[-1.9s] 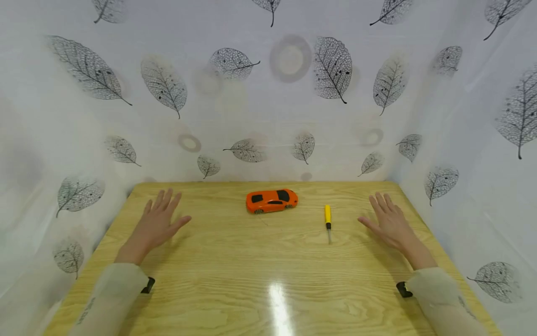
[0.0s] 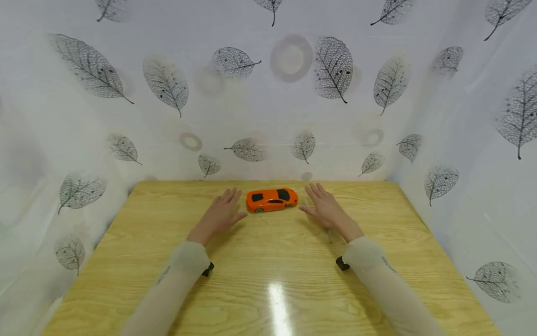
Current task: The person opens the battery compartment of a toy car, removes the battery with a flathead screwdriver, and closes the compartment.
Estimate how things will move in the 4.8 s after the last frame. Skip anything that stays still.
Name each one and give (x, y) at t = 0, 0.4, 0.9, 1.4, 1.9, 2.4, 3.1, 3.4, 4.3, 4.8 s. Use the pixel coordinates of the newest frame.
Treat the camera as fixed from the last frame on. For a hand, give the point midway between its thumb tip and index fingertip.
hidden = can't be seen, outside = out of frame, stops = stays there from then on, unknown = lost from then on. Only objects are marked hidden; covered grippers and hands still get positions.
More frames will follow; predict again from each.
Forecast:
orange toy car: (272, 200) (272, 200) (272, 199) (271, 200) (270, 201) (270, 202) (271, 206) (271, 208) (271, 216) (271, 221)
left hand: (242, 202) (250, 201) (254, 200) (254, 199) (253, 200) (253, 201) (252, 205) (252, 208) (252, 216) (252, 221)
right hand: (303, 196) (295, 196) (289, 196) (288, 198) (287, 199) (287, 202) (288, 207) (289, 210) (290, 220) (290, 225)

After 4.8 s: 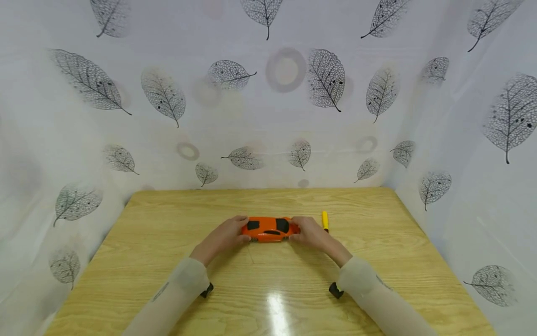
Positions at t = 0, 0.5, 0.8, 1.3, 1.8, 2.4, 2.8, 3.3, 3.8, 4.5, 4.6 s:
orange toy car: (268, 229) (269, 234) (269, 237) (268, 243) (268, 247) (268, 251) stops
left hand: (250, 228) (248, 235) (247, 238) (246, 244) (246, 249) (246, 253) stops
right hand: (288, 232) (288, 238) (288, 241) (288, 247) (289, 250) (289, 254) (290, 258) stops

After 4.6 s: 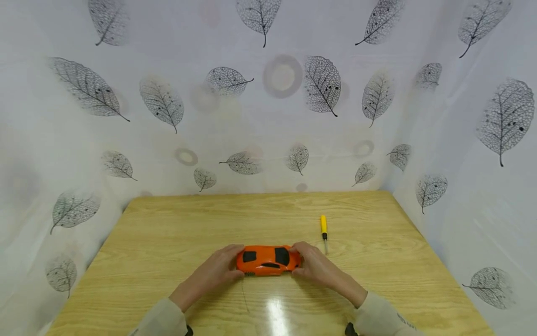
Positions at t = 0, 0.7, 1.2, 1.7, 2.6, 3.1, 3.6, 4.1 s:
orange toy car: (268, 259) (266, 258) (267, 256) (267, 253) (267, 246) stops
left hand: (244, 261) (243, 260) (243, 256) (243, 251) (243, 244) (243, 242) stops
right hand: (290, 264) (289, 263) (290, 259) (290, 255) (292, 247) (293, 245) stops

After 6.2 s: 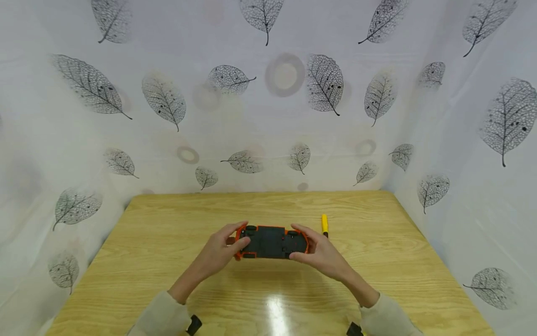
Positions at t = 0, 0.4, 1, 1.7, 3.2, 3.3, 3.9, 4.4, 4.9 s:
left hand: (249, 231) (251, 240) stops
right hand: (291, 240) (292, 242) (292, 244) (291, 244) (283, 244) (282, 245) (281, 245) (280, 237) (280, 233)

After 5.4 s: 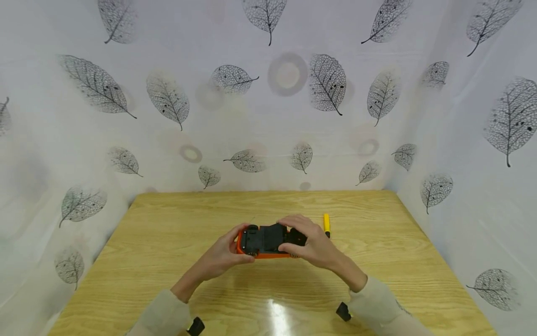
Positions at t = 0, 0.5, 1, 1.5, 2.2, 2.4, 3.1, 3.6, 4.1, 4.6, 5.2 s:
black battery cover: (274, 237) (273, 235) (280, 227) (298, 219) (324, 212) (329, 213) (347, 213) (355, 207) (353, 203) (347, 204) (345, 208)
right hand: (278, 237) (277, 235) (285, 226) (304, 220) (331, 215) (336, 216) (354, 215) (362, 210) (359, 205) (351, 204) (350, 207)

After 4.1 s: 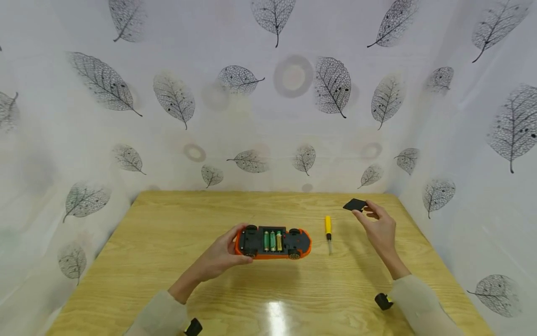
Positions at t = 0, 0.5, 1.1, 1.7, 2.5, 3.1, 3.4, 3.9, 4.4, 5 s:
black battery cover: (355, 205) (349, 207) (347, 210) (346, 215) stops
right hand: (361, 207) (353, 207) (352, 209) (351, 214) (348, 222) (350, 218) (348, 213) (339, 215) (328, 223) (327, 227)

